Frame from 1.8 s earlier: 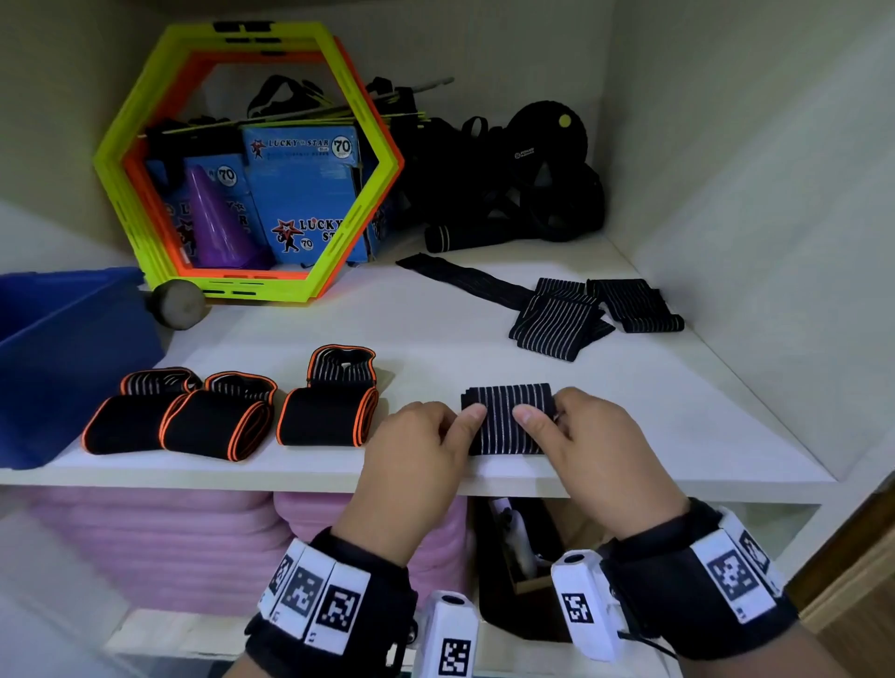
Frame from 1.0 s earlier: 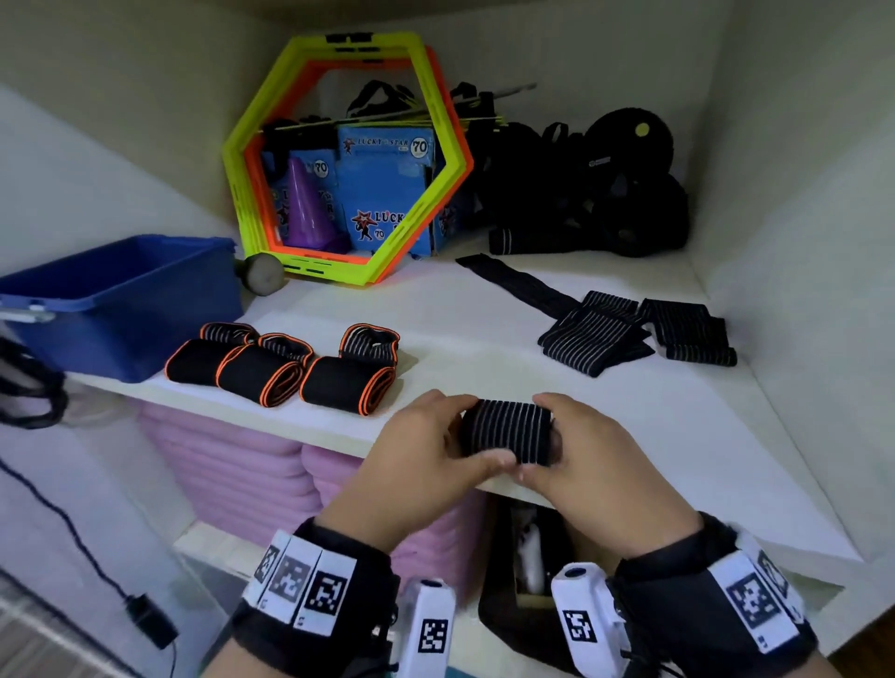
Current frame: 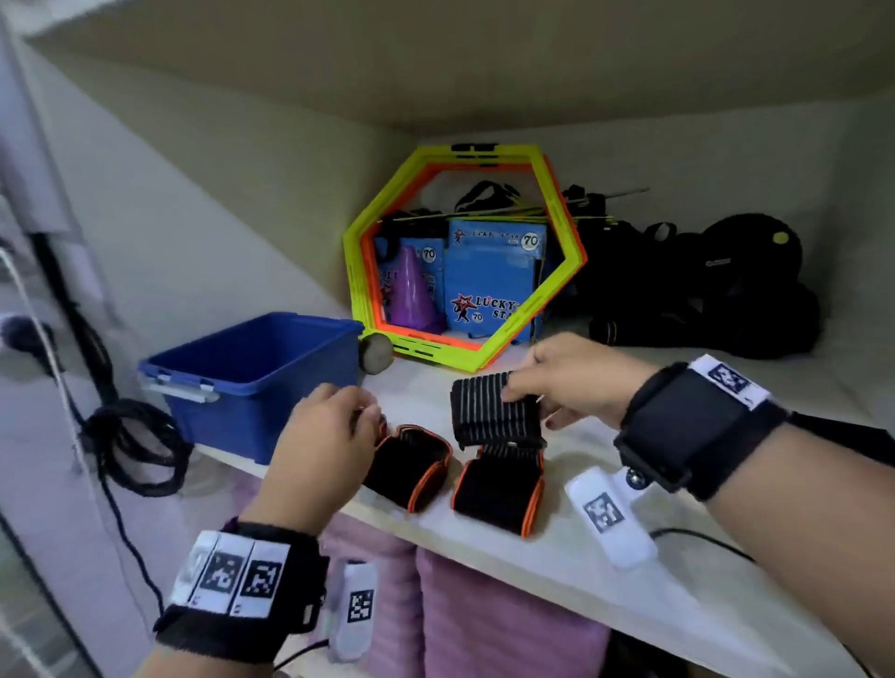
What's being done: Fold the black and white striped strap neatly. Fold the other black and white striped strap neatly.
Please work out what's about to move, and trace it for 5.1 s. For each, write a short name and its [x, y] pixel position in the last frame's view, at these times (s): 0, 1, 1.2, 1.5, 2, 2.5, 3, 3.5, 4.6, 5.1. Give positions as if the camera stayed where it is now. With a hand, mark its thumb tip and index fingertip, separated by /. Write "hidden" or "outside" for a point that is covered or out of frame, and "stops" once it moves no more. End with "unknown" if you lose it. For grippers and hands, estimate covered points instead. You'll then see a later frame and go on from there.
black and white striped strap: [494, 410] [411, 401] stops
black and white striped strap: [794, 454] [794, 454] [794, 454] [794, 454] [782, 465] [768, 486] [780, 404] [810, 356] [757, 387] [849, 477]
left hand: [369, 405]/[376, 408] [362, 380]/[354, 387] [480, 345]/[473, 355] [656, 386]/[650, 390] [762, 448]/[776, 434] [778, 457]/[757, 427] [771, 259]/[765, 257] [769, 152]/[763, 121] [766, 251]/[772, 257] [813, 285]/[890, 285]
right hand: [499, 391]/[517, 390] [488, 348]/[509, 352] [669, 362]/[670, 353] [849, 447]/[880, 450] [894, 491]/outside [836, 427]/[861, 427] outside outside [838, 494]/[835, 421] outside

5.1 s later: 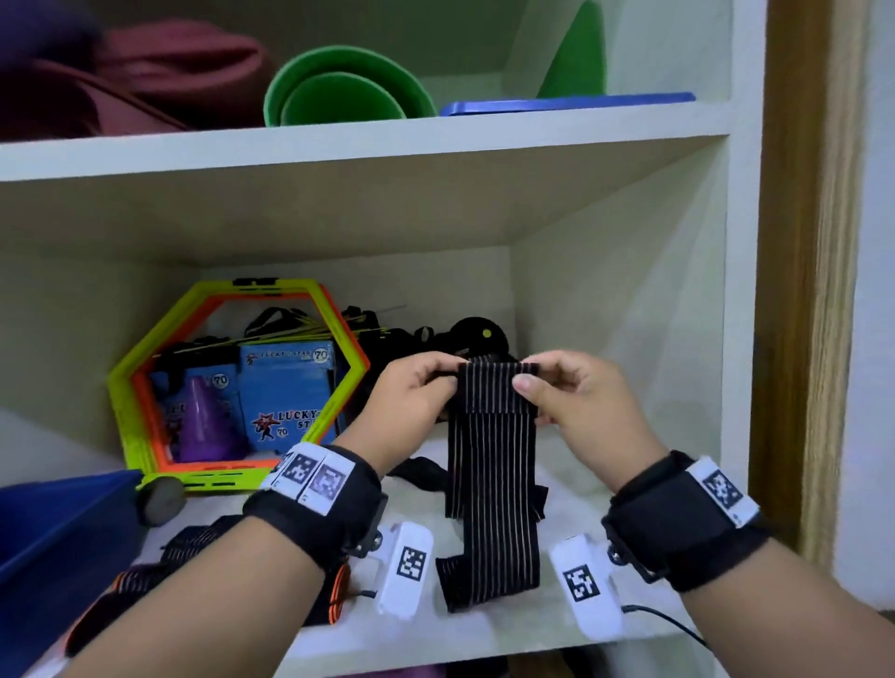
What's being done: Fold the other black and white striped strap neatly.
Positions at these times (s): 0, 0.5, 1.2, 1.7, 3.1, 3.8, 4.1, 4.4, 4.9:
black and white striped strap: [496, 482] [509, 526] [515, 553] [458, 524] [479, 566] [471, 542] [470, 551] [469, 539] [463, 538]
left hand: [452, 380]/[479, 376] [471, 405]/[475, 387] [508, 457]/[515, 450] [415, 352]/[424, 347] [445, 445]/[451, 428] [484, 625]/[485, 593] [462, 677]/[470, 593] [451, 644]/[457, 593] [450, 580]/[438, 585]
right hand: [520, 381]/[517, 377] [514, 396]/[532, 392] [518, 456]/[547, 426] [472, 677]/[469, 627] [474, 607]/[489, 565] [519, 677]/[498, 615] [519, 651]/[498, 610] [508, 632]/[500, 627] [490, 579]/[528, 621]

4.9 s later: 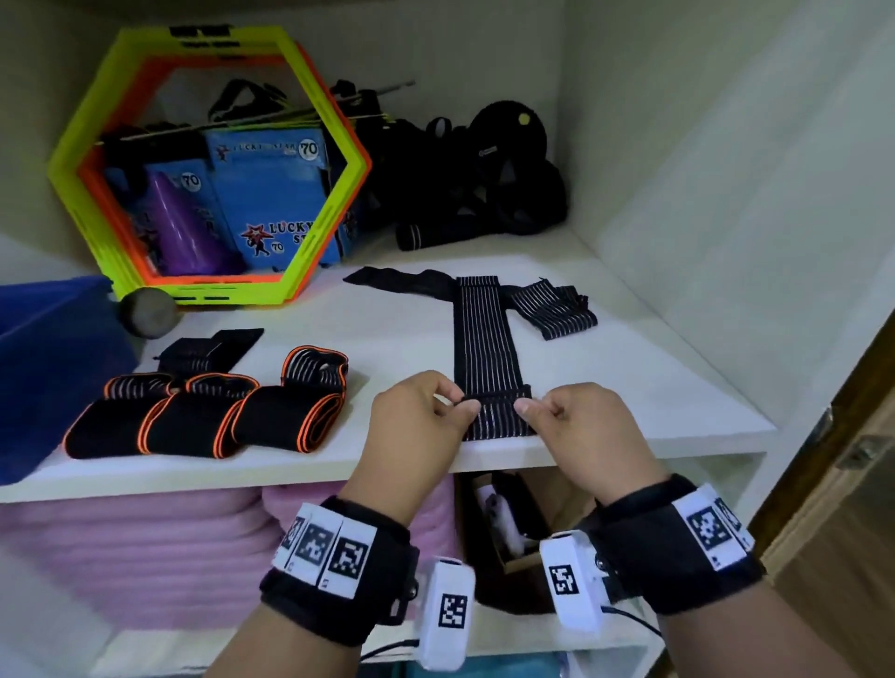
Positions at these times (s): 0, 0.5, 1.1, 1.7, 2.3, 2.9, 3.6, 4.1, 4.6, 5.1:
black and white striped strap: [488, 358] [479, 356] [486, 358] [490, 360] [491, 366] [493, 370] [500, 376] stops
left hand: [475, 399]/[462, 403] [468, 410]/[458, 393] [471, 442]/[469, 407] [476, 413]/[476, 417] [469, 411]/[463, 387] [487, 449]/[478, 407] [475, 399]/[453, 437] [490, 450]/[480, 408] [472, 453]/[477, 412] [469, 401]/[464, 388]
right hand: [521, 399]/[563, 440] [500, 408]/[530, 411] [529, 430]/[519, 415] [525, 415]/[509, 402] [532, 401]/[537, 391] [525, 435]/[521, 407] [517, 398]/[562, 433] [514, 447]/[526, 404] [534, 444]/[528, 394] [527, 396]/[548, 430]

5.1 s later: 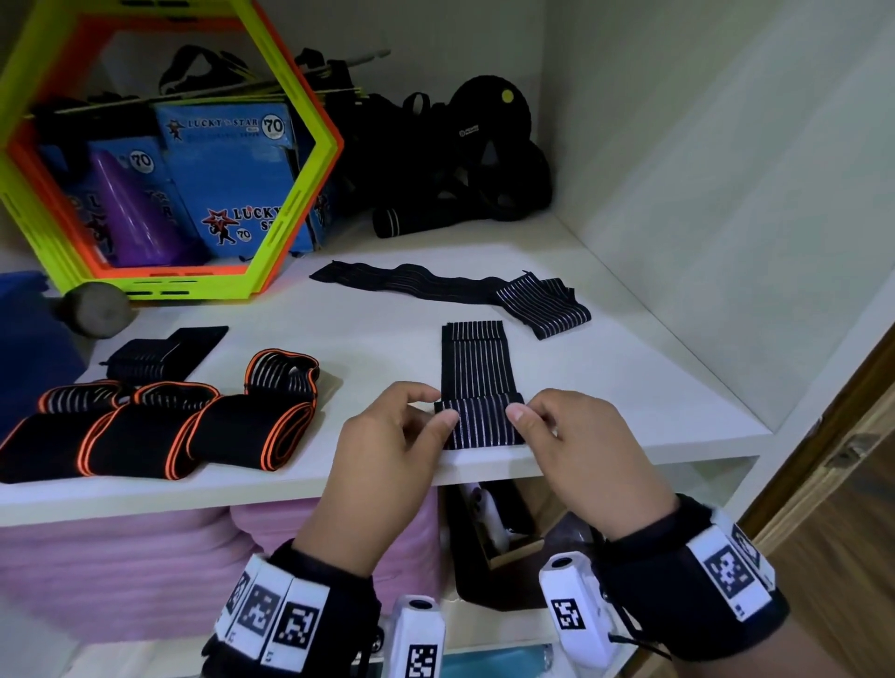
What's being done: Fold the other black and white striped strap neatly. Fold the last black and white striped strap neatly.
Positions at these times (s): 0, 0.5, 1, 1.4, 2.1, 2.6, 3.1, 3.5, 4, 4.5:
black and white striped strap: [478, 386] [480, 383] [482, 383] [479, 394] [474, 409] [479, 411] [481, 414] [481, 412] [410, 423] [394, 370]
left hand: [451, 411]/[445, 397] [453, 399]/[453, 404] [467, 421]/[455, 400] [457, 407]/[443, 443] [461, 455]/[456, 400] [446, 388]/[444, 396] [452, 398]/[433, 387] [442, 400]/[438, 399] [380, 436]/[375, 414] [151, 446]/[166, 428]
right hand: [513, 404]/[536, 440] [514, 398]/[513, 394] [498, 433]/[509, 402] [516, 393]/[553, 437] [505, 434]/[514, 422] [511, 378]/[549, 435] [501, 390]/[520, 383] [501, 388]/[516, 360] [431, 435]/[425, 402] [416, 377]/[426, 353]

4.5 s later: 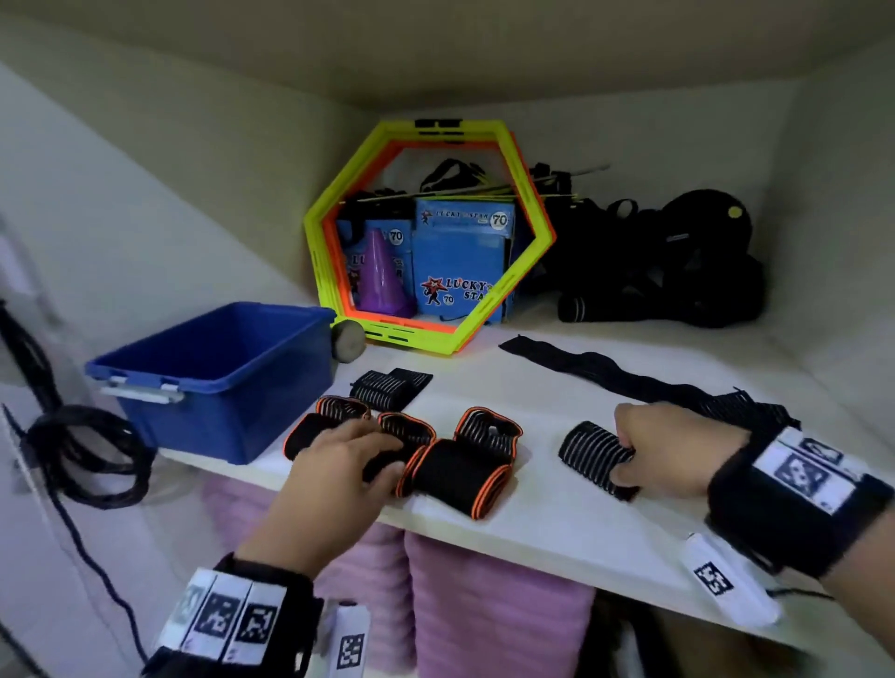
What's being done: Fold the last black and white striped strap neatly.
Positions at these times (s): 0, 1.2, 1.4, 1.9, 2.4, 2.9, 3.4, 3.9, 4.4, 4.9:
black and white striped strap: [597, 459] [457, 398] stops
black and white striped strap: [650, 390] [650, 390] [650, 390] [673, 392] [675, 395] [689, 396] [697, 324] [685, 335] [686, 329] [708, 317]
left hand: [401, 465]/[401, 451] [512, 330]/[503, 326] [552, 332]/[535, 330] unknown
right hand: [618, 471]/[631, 450] [720, 378]/[744, 387] [777, 430]/[793, 409] [797, 457]/[827, 453] [803, 406]/[777, 401] [758, 329]/[746, 314] [706, 247]/[706, 221] [671, 265]/[673, 244] [707, 234]/[710, 222] [744, 196]/[761, 181]

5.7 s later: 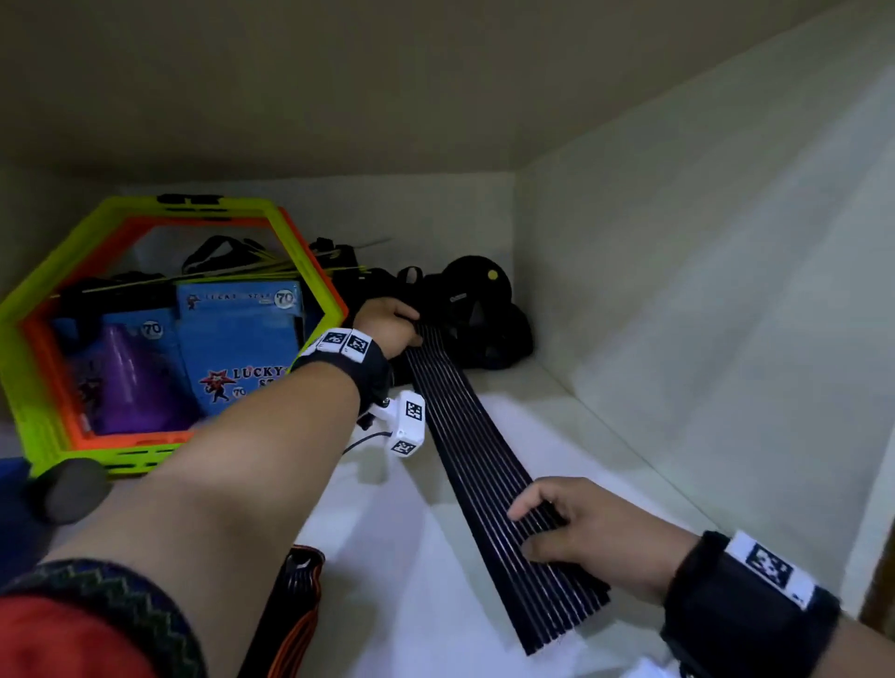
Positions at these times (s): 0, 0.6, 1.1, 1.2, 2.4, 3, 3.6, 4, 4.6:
black and white striped strap: [489, 482] [473, 508] [472, 508] [469, 511] [473, 566] [474, 562] [479, 549] [477, 567] [465, 563]
left hand: [422, 343]/[421, 321] [441, 373]/[439, 366] [506, 639]/[508, 589] [499, 649]/[497, 579] [453, 666]/[452, 632] [469, 636]/[461, 611] [460, 640]/[456, 596] [447, 623]/[453, 632] [450, 643]/[448, 608]
right hand: [523, 549]/[512, 520] [552, 605]/[543, 567] [507, 611]/[502, 550] [510, 609]/[503, 550] [536, 659]/outside [531, 631]/[530, 613] [539, 634]/[528, 608] [528, 626]/[523, 607] [528, 613]/[544, 641]

